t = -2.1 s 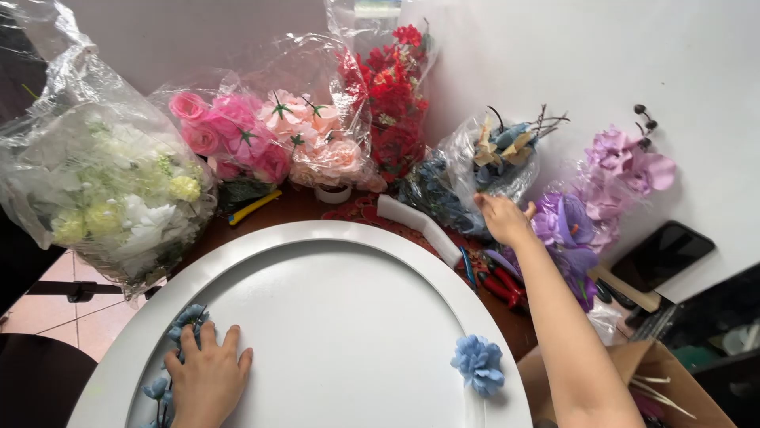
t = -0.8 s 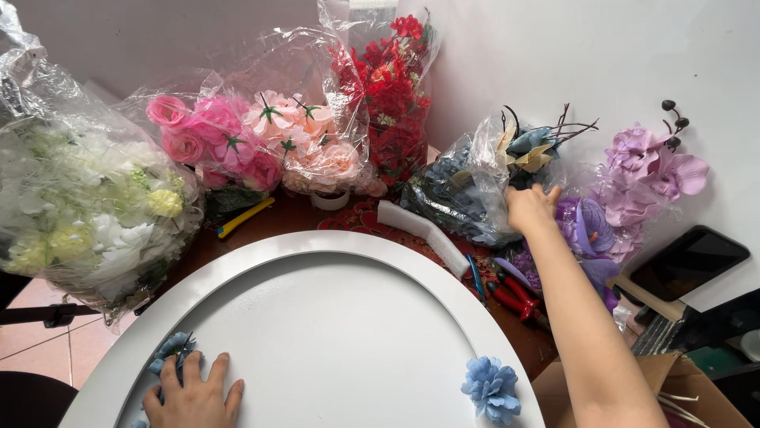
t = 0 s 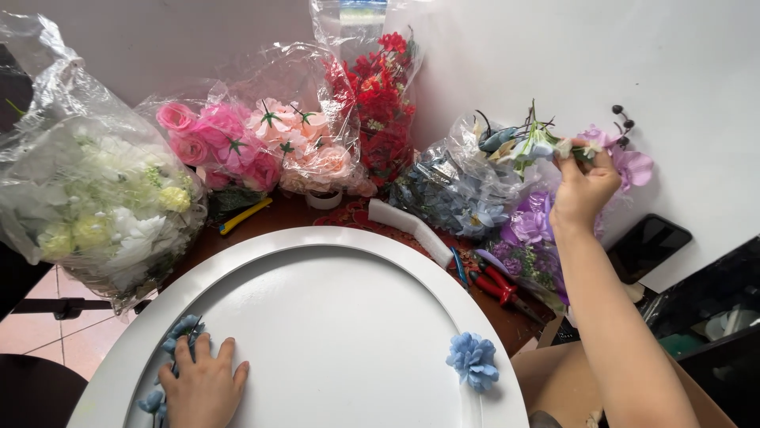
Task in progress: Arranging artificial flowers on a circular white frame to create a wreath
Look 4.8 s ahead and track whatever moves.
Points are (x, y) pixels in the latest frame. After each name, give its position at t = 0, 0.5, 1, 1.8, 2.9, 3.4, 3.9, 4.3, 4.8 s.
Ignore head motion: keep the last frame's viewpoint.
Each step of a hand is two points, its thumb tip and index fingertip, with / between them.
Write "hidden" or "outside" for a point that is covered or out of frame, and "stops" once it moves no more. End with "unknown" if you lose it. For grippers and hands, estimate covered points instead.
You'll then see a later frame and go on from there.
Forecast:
small pale blue flower sprig with green leaves and white buds: (543, 145) (478, 397) outside (483, 422) outside outside outside outside outside
left hand: (247, 364)/(229, 343) (261, 360)/(252, 341) (264, 363)/(256, 346) (258, 363)/(252, 348) (262, 366)/(254, 351) (261, 367)/(254, 351) (262, 369)/(255, 354) stops
right hand: (561, 146)/(572, 139) (481, 378)/(477, 360) outside (489, 419)/(485, 387) outside (488, 427)/outside outside outside outside

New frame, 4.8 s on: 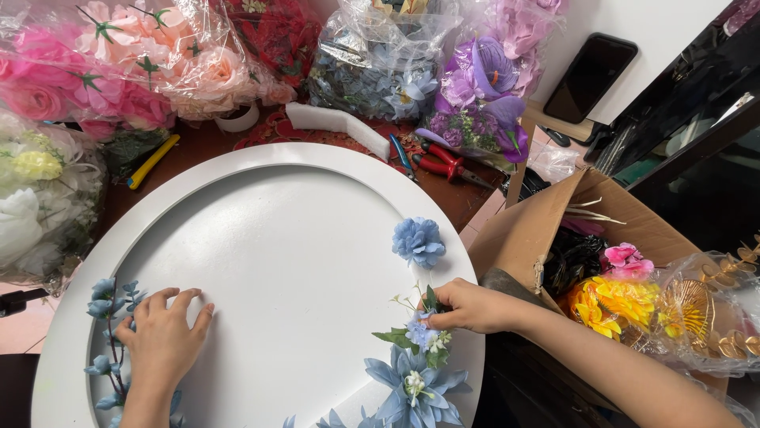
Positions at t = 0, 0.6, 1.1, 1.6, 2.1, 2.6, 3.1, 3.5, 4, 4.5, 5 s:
small pale blue flower sprig with green leaves and white buds: (420, 331) (420, 330) (418, 332) (416, 329) (419, 312) (418, 316) (420, 316) (417, 313) (421, 296) (387, 368) (376, 386)
left hand: (208, 308)/(200, 298) (208, 309)/(201, 300) (209, 309)/(201, 301) (208, 308)/(201, 299) (210, 307)/(201, 298) (211, 308)/(201, 300) (211, 308)/(202, 299) (210, 309)/(201, 298) (210, 307)/(198, 292) (376, 402)/(362, 370) (333, 384)/(330, 400)
right hand: (426, 323)/(437, 328) (426, 322)/(453, 314) (423, 324)/(444, 325) (416, 326)/(418, 331) (414, 308)/(417, 325) (414, 313)/(455, 310) (416, 314)/(433, 324) (414, 309)/(434, 318) (421, 290)/(415, 302) (396, 379)/(377, 364) (426, 405)/(368, 366)

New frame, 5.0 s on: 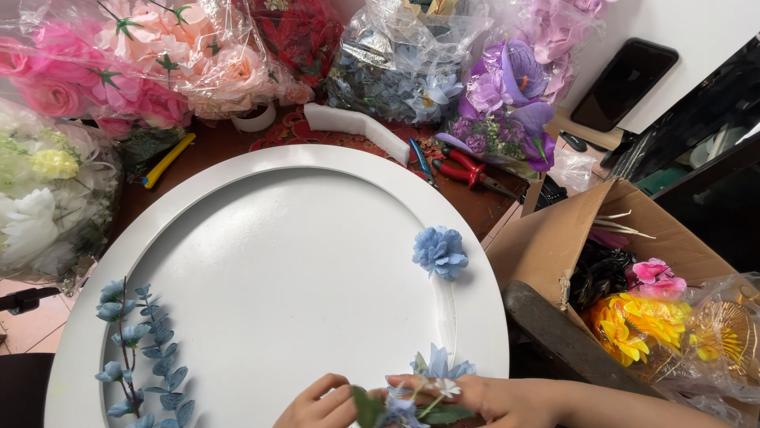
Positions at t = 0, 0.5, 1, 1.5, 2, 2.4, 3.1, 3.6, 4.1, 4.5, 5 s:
small pale blue flower sprig with green leaves and white buds: (401, 407) (328, 358) (270, 323) (239, 424) outside outside outside outside outside outside outside
left hand: (354, 401)/(350, 417) (328, 373)/(318, 360) (267, 366)/(253, 336) outside outside outside outside outside outside outside outside
right hand: outside/(393, 385) (440, 313)/(424, 291) (432, 327)/(423, 315) stops

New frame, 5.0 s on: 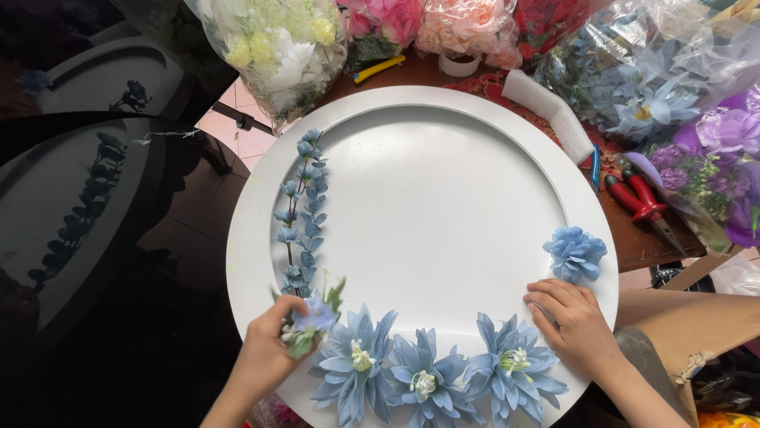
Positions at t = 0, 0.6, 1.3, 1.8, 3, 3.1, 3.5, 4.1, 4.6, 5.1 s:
small pale blue flower sprig with green leaves and white buds: (313, 316) (294, 293) (328, 285) (323, 282) (312, 291) (312, 295) (309, 295) (317, 307) (323, 309) (307, 282)
left hand: (323, 341)/(308, 323) (303, 312)/(295, 286) (328, 308)/(317, 291) (329, 305)/(312, 291) (317, 316)/(305, 307) (319, 317)/(308, 308) (316, 316)/(304, 305) (326, 331)/(310, 298) (331, 346)/(329, 310) (312, 299)/(308, 290)
right hand: (533, 309)/(525, 299) (533, 309)/(525, 299) (533, 309)/(526, 299) (534, 308)/(527, 299) (332, 384)/(342, 373) (340, 385)/(340, 369) (335, 381)/(338, 356) (329, 380)/(337, 358) (337, 373)/(339, 353) (339, 385)/(341, 354)

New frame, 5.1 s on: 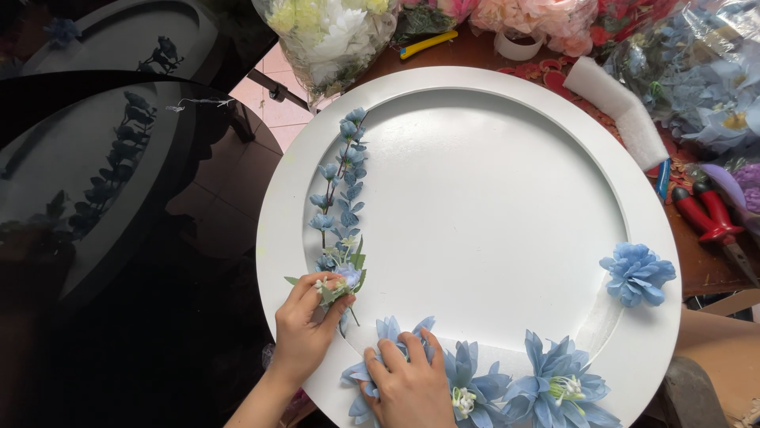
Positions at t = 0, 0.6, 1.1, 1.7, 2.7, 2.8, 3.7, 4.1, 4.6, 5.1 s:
small pale blue flower sprig with green leaves and white buds: (343, 278) (351, 289) (349, 300) (364, 301) (364, 291) (365, 294) (370, 281) (373, 292) (364, 280) (367, 277)
left hand: (347, 296)/(343, 287) (357, 308)/(354, 303) (302, 296)/(318, 269) (332, 327)/(367, 320) (361, 320)/(348, 305) (367, 321)/(346, 314) (365, 308)/(361, 305) (366, 314)/(353, 317) (368, 306)/(350, 284) (370, 303)/(356, 300)
right hand: (364, 384)/(369, 353) (357, 382)/(371, 351) (360, 384)/(369, 352) (360, 378)/(371, 354) (361, 376)/(371, 355) (361, 375)/(370, 354) (349, 378)/(364, 350) stops

